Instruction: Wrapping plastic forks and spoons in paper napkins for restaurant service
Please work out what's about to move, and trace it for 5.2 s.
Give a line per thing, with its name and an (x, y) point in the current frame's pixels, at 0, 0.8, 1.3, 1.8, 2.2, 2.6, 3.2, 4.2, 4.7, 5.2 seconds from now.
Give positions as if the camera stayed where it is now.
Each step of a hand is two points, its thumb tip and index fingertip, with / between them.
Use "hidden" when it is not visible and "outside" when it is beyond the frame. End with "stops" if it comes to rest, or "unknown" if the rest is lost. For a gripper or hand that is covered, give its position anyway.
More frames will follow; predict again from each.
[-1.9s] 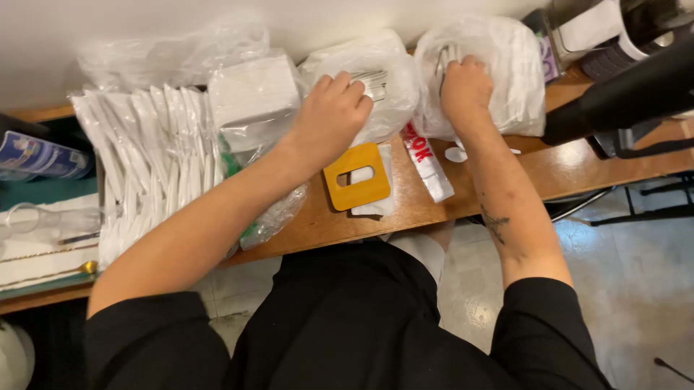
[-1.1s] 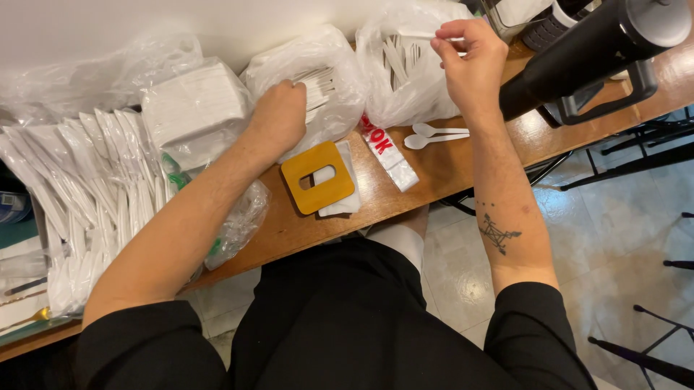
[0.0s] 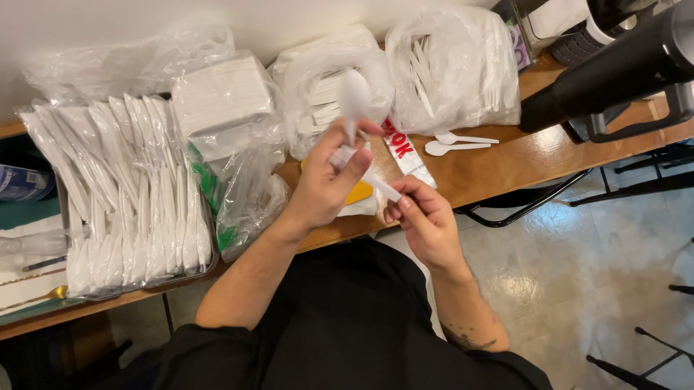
white plastic spoon: (352, 108) (355, 138) (392, 177) (382, 174) (371, 177) (364, 177) (389, 193) (464, 222) (472, 230) (411, 203)
white plastic fork: (371, 179) (400, 197) (400, 184) (380, 182) (369, 181) (399, 184) (396, 196) (465, 224) (471, 232) (412, 202)
left hand: (370, 154)/(364, 156) (370, 204)/(375, 144) (390, 182)/(401, 203) (372, 182)/(390, 191) (338, 162)/(362, 164) (375, 163)/(373, 166) (386, 169)/(390, 192) (533, 228)/(525, 189) unknown
right hand: (402, 201)/(391, 187) (406, 203)/(396, 197) (399, 195)/(392, 181) (385, 193)/(383, 183) (380, 196)/(380, 181) (410, 199)/(402, 186) (405, 206)/(394, 193) (464, 237)/(461, 242) (473, 233)/(461, 232) (407, 215)/(406, 202)

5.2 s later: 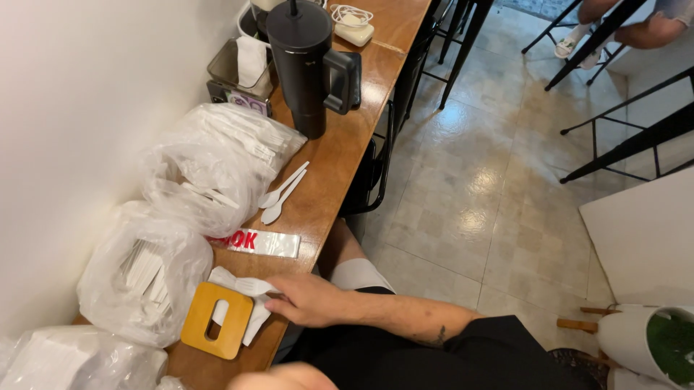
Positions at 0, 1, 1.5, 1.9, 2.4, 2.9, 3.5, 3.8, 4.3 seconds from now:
white plastic spoon: (266, 290) (255, 310) (257, 311) (319, 233) (451, 145) (334, 256) (286, 286) (277, 283) (267, 291)
white plastic fork: (266, 289) (253, 309) (257, 310) (319, 233) (451, 145) (334, 255) (285, 286) (275, 283) (265, 291)
yellow wooden slotted lid: (217, 321) (211, 367) (198, 374) stops
left hand: outside/(304, 379) (241, 361)/(217, 357) (269, 329)/(230, 316) (263, 321)/(238, 300) (271, 312)/(257, 299) (260, 311)/(261, 303) (233, 309)/(237, 309) (245, 317)/(240, 319) (241, 311)/(237, 316)
right hand: (268, 305)/(265, 291) (271, 307)/(246, 303) (269, 308)/(250, 301) (316, 242)/(310, 233) (440, 163)/(430, 166) (339, 257)/(340, 261) (295, 286)/(296, 283) (288, 281)/(295, 279) (275, 289)/(284, 286)

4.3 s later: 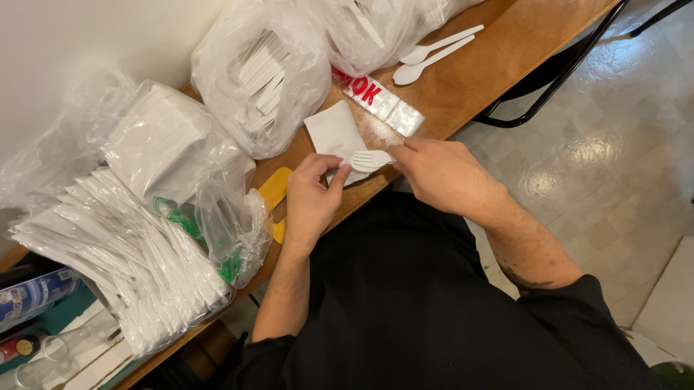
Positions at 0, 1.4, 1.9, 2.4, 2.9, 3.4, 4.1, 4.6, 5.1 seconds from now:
white plastic spoon: (384, 160) hidden hidden hidden (351, 158) (351, 160) (353, 159) (353, 152) (359, 151)
white plastic fork: (382, 159) (381, 162) (368, 166) (361, 165) (350, 158) (350, 159) (353, 158) (352, 149) (359, 150)
left hand: (350, 166)/(344, 170) (357, 173)/(360, 164) (357, 173)/(361, 164) (358, 169)/(353, 158) (334, 184)/(327, 182) (336, 183)/(328, 187) (327, 171)/(324, 175) (332, 168)/(322, 160) (344, 171)/(331, 149)
right hand: (395, 164)/(401, 164) (388, 166)/(379, 138) (380, 164)/(358, 151) (380, 152)/(349, 152) (362, 157)/(357, 154) (360, 155)/(356, 152) (357, 157)/(346, 154) (351, 160)/(340, 140) (374, 152)/(348, 133)

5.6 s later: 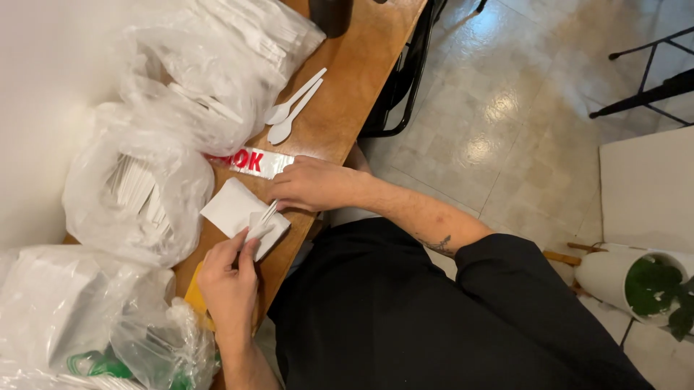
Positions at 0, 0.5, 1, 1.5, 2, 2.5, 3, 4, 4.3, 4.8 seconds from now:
white plastic spoon: (268, 216) (269, 217) (278, 210) (277, 204) hidden hidden hidden hidden hidden hidden
white plastic fork: (267, 214) (268, 216) (276, 209) (276, 202) hidden hidden hidden hidden hidden hidden
white paper napkin: (244, 218) (247, 218) (248, 221) (240, 215) (241, 216) (240, 213) (235, 212) (207, 224) (208, 222) (201, 222)
left hand: (253, 242)/(248, 231) (257, 243)/(252, 233) (256, 243)/(251, 231) (246, 244)/(246, 232) (237, 237)/(236, 222) (256, 233)/(245, 229) (251, 237)/(238, 225) (206, 240)/(192, 231) (210, 241)/(199, 233) (229, 245)/(227, 240)
right hand: (276, 211)/(268, 203) (279, 212)/(268, 210) (491, 285)/(452, 292) (257, 242)/(246, 244) (251, 233)/(246, 226) (248, 225)/(245, 223) (259, 235)/(252, 220) (212, 228)/(212, 223) (215, 219)/(210, 216) (218, 228)/(206, 219)

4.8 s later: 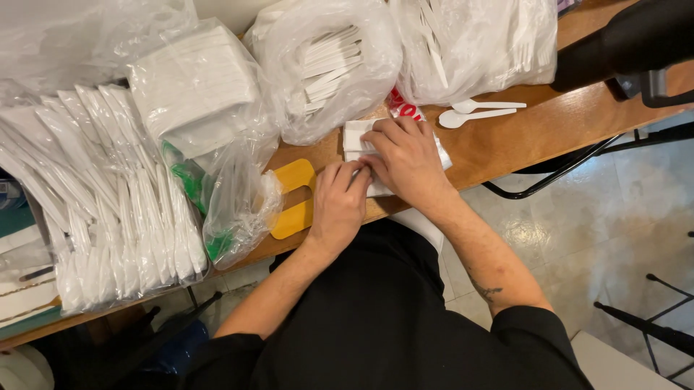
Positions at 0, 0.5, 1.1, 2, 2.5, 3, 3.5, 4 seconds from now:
white plastic spoon: hidden (401, 127) (396, 177) hidden hidden hidden hidden hidden
white plastic fork: hidden (401, 124) (396, 177) hidden hidden hidden hidden hidden
yellow wooden slotted lid: (294, 198) (294, 198) (294, 198) (332, 157) stops
white paper napkin: (363, 139) (364, 127) (382, 152) (376, 219) (498, 186) (532, 220) (517, 214) (499, 213)
left hand: (369, 176)/(369, 171) (370, 179)/(367, 172) (367, 181)/(365, 177) (361, 195)/(350, 163) (421, 200)/(415, 173) (458, 173)/(455, 171) (465, 175)/(458, 178) (476, 193)/(474, 192)
right hand: (366, 154)/(367, 139) (358, 134)/(357, 102) (376, 144)/(373, 161) (378, 224)/(380, 220) (492, 190)/(469, 190) (528, 221)/(508, 220) (518, 216)/(503, 215) (505, 217)/(493, 196)

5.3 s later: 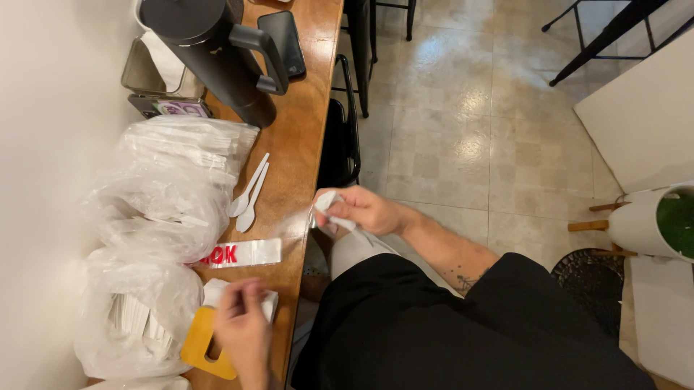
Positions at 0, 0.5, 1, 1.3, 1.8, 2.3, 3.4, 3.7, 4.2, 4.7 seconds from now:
white paper napkin: (332, 209) (293, 287) (270, 290) (260, 297) (258, 292) (257, 299) (290, 279) (291, 282) (290, 279) (285, 284)
clear plastic sleeve: (293, 225) (255, 280) (243, 284) (225, 290) (205, 311) (233, 297) (273, 299) (287, 307) (289, 303) (275, 298)
left hand: (253, 282)/(257, 281) (268, 280)/(279, 265) (212, 298)/(226, 280) (239, 288)/(230, 280) (217, 294)/(207, 296) (279, 314)/(272, 310) (270, 299)/(246, 276) (254, 301)/(256, 276) (276, 297)/(279, 294) (263, 299)/(269, 293)
right hand: (329, 215)/(321, 229) (294, 294)/(278, 298) (264, 300)/(263, 304) (258, 304)/(257, 310) (253, 294)/(250, 308) (251, 300)/(248, 311) (278, 284)/(269, 300) (280, 286)/(271, 303) (279, 287)/(274, 301) (274, 287)/(267, 296)

